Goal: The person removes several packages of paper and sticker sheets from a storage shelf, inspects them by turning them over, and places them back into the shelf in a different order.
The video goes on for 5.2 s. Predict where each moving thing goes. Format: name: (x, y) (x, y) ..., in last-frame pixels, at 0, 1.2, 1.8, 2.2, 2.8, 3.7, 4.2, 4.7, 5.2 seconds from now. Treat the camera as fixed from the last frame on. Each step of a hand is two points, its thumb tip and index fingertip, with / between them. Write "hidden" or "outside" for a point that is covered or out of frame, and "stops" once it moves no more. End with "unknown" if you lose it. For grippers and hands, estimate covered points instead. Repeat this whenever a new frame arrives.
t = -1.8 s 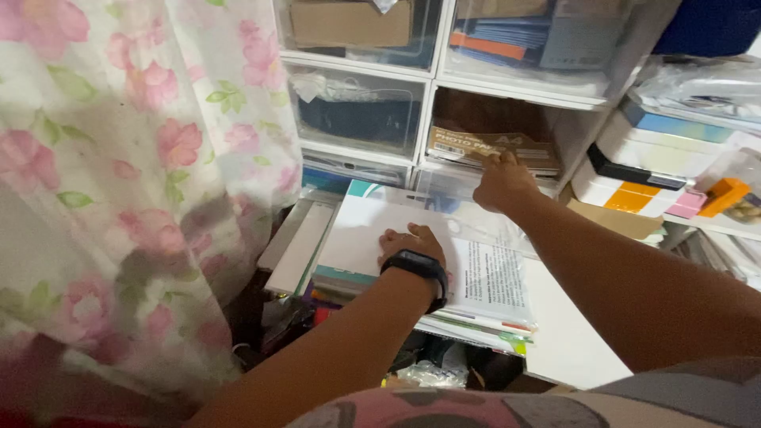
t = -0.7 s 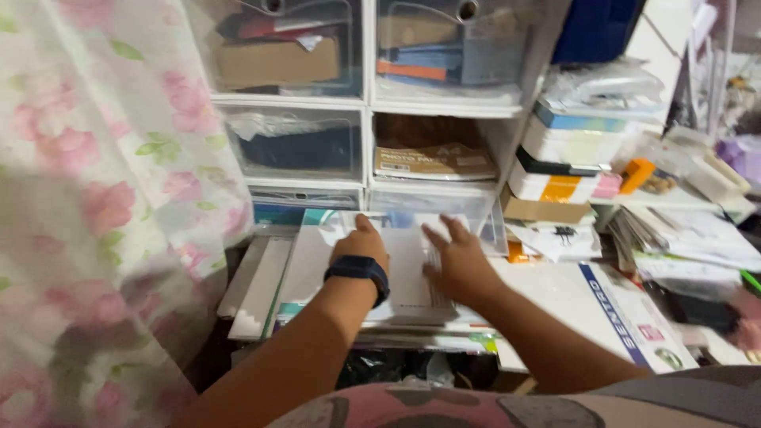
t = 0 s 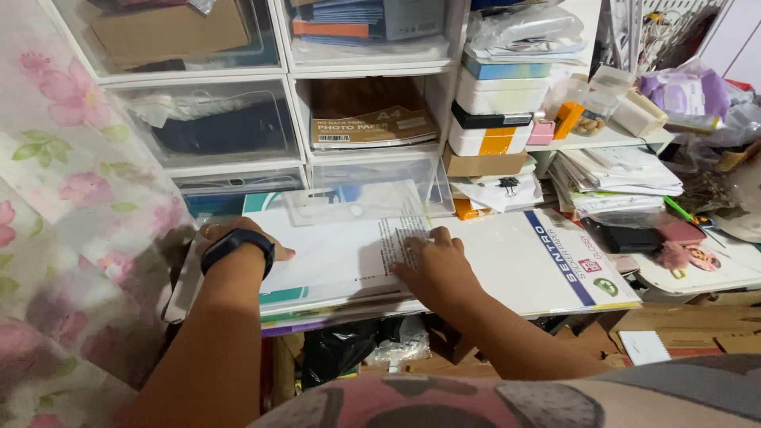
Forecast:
teal and white Quaff calling card paper pack: (337, 246) (319, 287) (327, 293) (318, 280) (347, 241) (343, 327) (373, 366) outside outside
left hand: (292, 255)/(240, 234) (250, 305)/(193, 301) (257, 308)/(209, 296) (250, 297)/(201, 292) (289, 254)/(258, 256) (255, 287)/(222, 275) (257, 278)/(220, 257) (222, 363)/(173, 345) (235, 421)/(179, 391)
right hand: (395, 269)/(411, 246) (405, 272)/(420, 275) (411, 283)/(431, 295) (402, 268)/(416, 275) (404, 252)/(420, 237) (432, 313)/(445, 319) (474, 356)/(493, 356) (600, 351)/(601, 352) outside

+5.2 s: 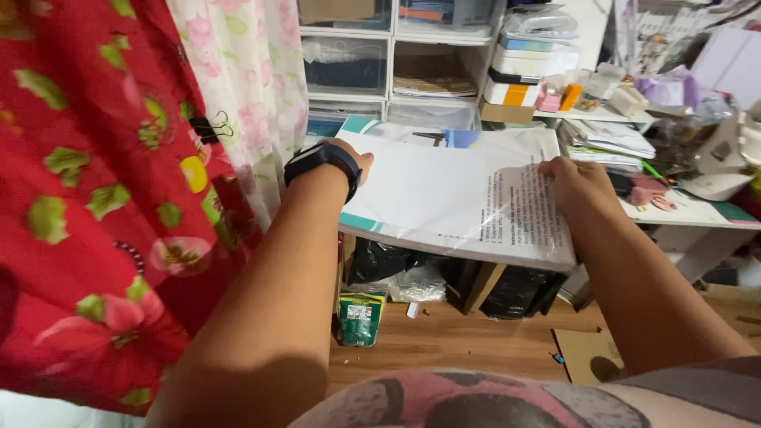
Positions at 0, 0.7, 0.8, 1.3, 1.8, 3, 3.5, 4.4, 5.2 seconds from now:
teal and white Quaff calling card paper pack: (452, 189) (403, 237) (401, 236) (409, 232) (412, 237) (401, 269) (400, 252) (392, 269) (394, 270)
left hand: (370, 156)/(341, 155) (304, 182)/(281, 182) (299, 179)/(275, 179) (294, 173)/(266, 174) (288, 192)/(262, 196) (285, 223)/(259, 225) (277, 214)/(270, 226) (274, 221)/(273, 235) (264, 218)/(245, 240)
right hand: (551, 164)/(538, 172) (536, 226)/(559, 228) (542, 225)/(567, 228) (566, 224)/(575, 239) (607, 205)/(599, 221) (583, 241)/(582, 255) (554, 221)/(558, 224) (549, 251)/(564, 254) (526, 241)/(520, 223)

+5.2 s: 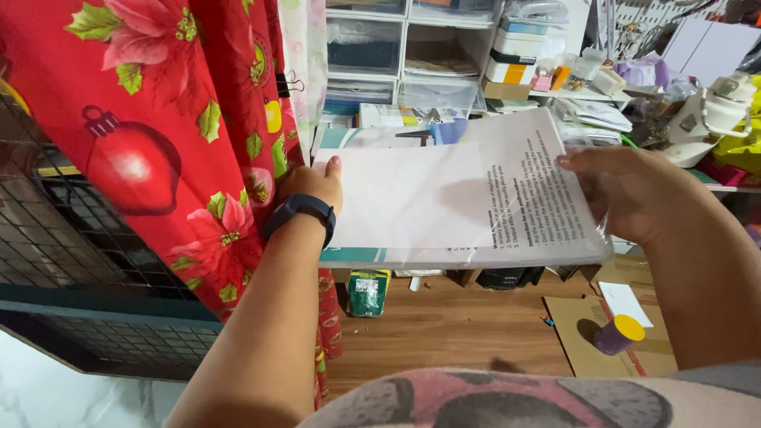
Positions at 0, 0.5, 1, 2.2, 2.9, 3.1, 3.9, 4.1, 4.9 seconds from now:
teal and white Quaff calling card paper pack: (449, 196) (461, 186) (502, 181) (467, 169) (455, 146) (465, 147) (466, 154) (468, 154) (466, 176)
left hand: (336, 157)/(311, 181) (349, 151)/(333, 176) (382, 178)/(383, 185) (425, 180)/(423, 208) (416, 175)/(425, 188) (417, 174)/(424, 197) (418, 176)/(415, 202) (419, 174)/(418, 204) (353, 145)/(351, 144)
right hand: (563, 159)/(551, 154) (567, 174)/(571, 142) (631, 150)/(606, 150) (536, 104)/(517, 106) (532, 95)/(515, 105) (536, 96)/(515, 105) (524, 92)/(513, 106) (528, 89)/(523, 100) (595, 165)/(567, 170)

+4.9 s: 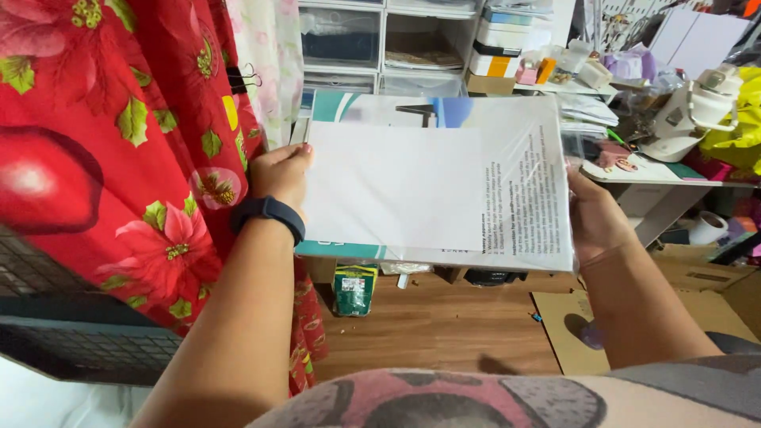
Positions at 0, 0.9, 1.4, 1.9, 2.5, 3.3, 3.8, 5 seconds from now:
teal and white Quaff calling card paper pack: (430, 178) (431, 188) (431, 190) (431, 188) (418, 189) (414, 188) (420, 191) (469, 128)
left hand: (310, 146)/(310, 145) (313, 165)/(313, 166) (321, 179)/(317, 177) (340, 189)/(309, 193) (331, 193)/(324, 196) (321, 190)/(316, 194) (327, 191)/(317, 197) (373, 112)/(369, 119)
right hand: (565, 165)/(537, 170) (557, 160)/(528, 170) (541, 179)/(530, 164) (539, 141)/(528, 130) (548, 143)/(508, 141) (540, 142)/(522, 148) (548, 145)/(530, 144) (591, 105)/(569, 107)

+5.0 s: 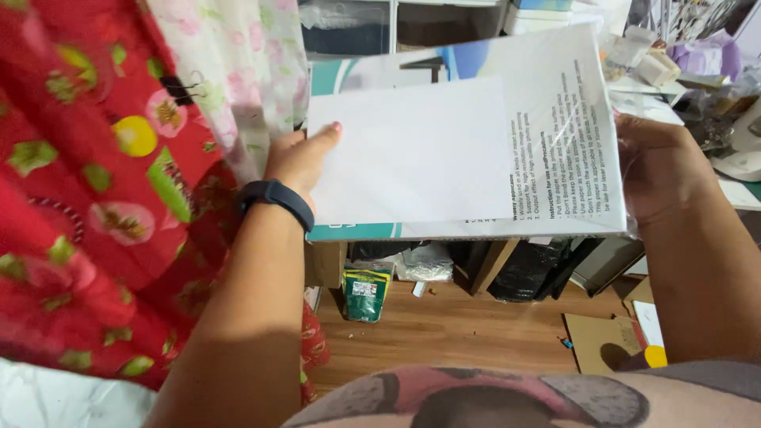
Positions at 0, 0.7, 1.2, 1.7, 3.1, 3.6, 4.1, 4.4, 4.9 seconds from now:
teal and white Quaff calling card paper pack: (458, 149) (449, 82) (445, 48) (433, 42) (432, 43) (445, 25) (430, 61) (435, 32) (421, 52)
left hand: (339, 128)/(340, 134) (425, 103)/(438, 129) outside/(413, 7) outside outside (377, 55)/(379, 53) (351, 58)/(355, 64) (378, 49)/(333, 34) outside
right hand: (620, 122)/(590, 123) outside outside outside outside outside (492, 34)/(489, 39) (451, 13)/outside outside

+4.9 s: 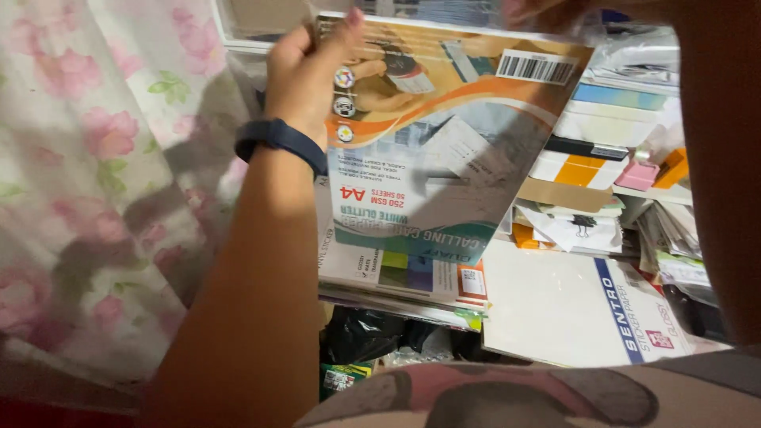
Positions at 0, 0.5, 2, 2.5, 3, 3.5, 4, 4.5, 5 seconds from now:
teal and white Quaff calling card paper pack: (434, 149) (440, 159) (458, 170) (499, 145) (471, 261) (489, 202) (461, 163) (461, 140) (464, 138)
left hand: (354, 23)/(354, 34) (321, 27)/(322, 35) (387, 67)/(386, 70) (375, 199)/(381, 195) (343, 177)/(354, 180) (428, 146)/(441, 135) (350, 157)/(416, 140) (412, 184)/(425, 187) (421, 156)/(408, 159)
right hand: (497, 37)/(516, 8) (598, 13)/(561, 23) (427, 110)/(425, 63) (593, 29)/(593, 20) (604, 287)/(582, 281) (551, 294)/(528, 275) (498, 214)/(480, 207) (490, 188)/(475, 176) (501, 159)/(488, 155)

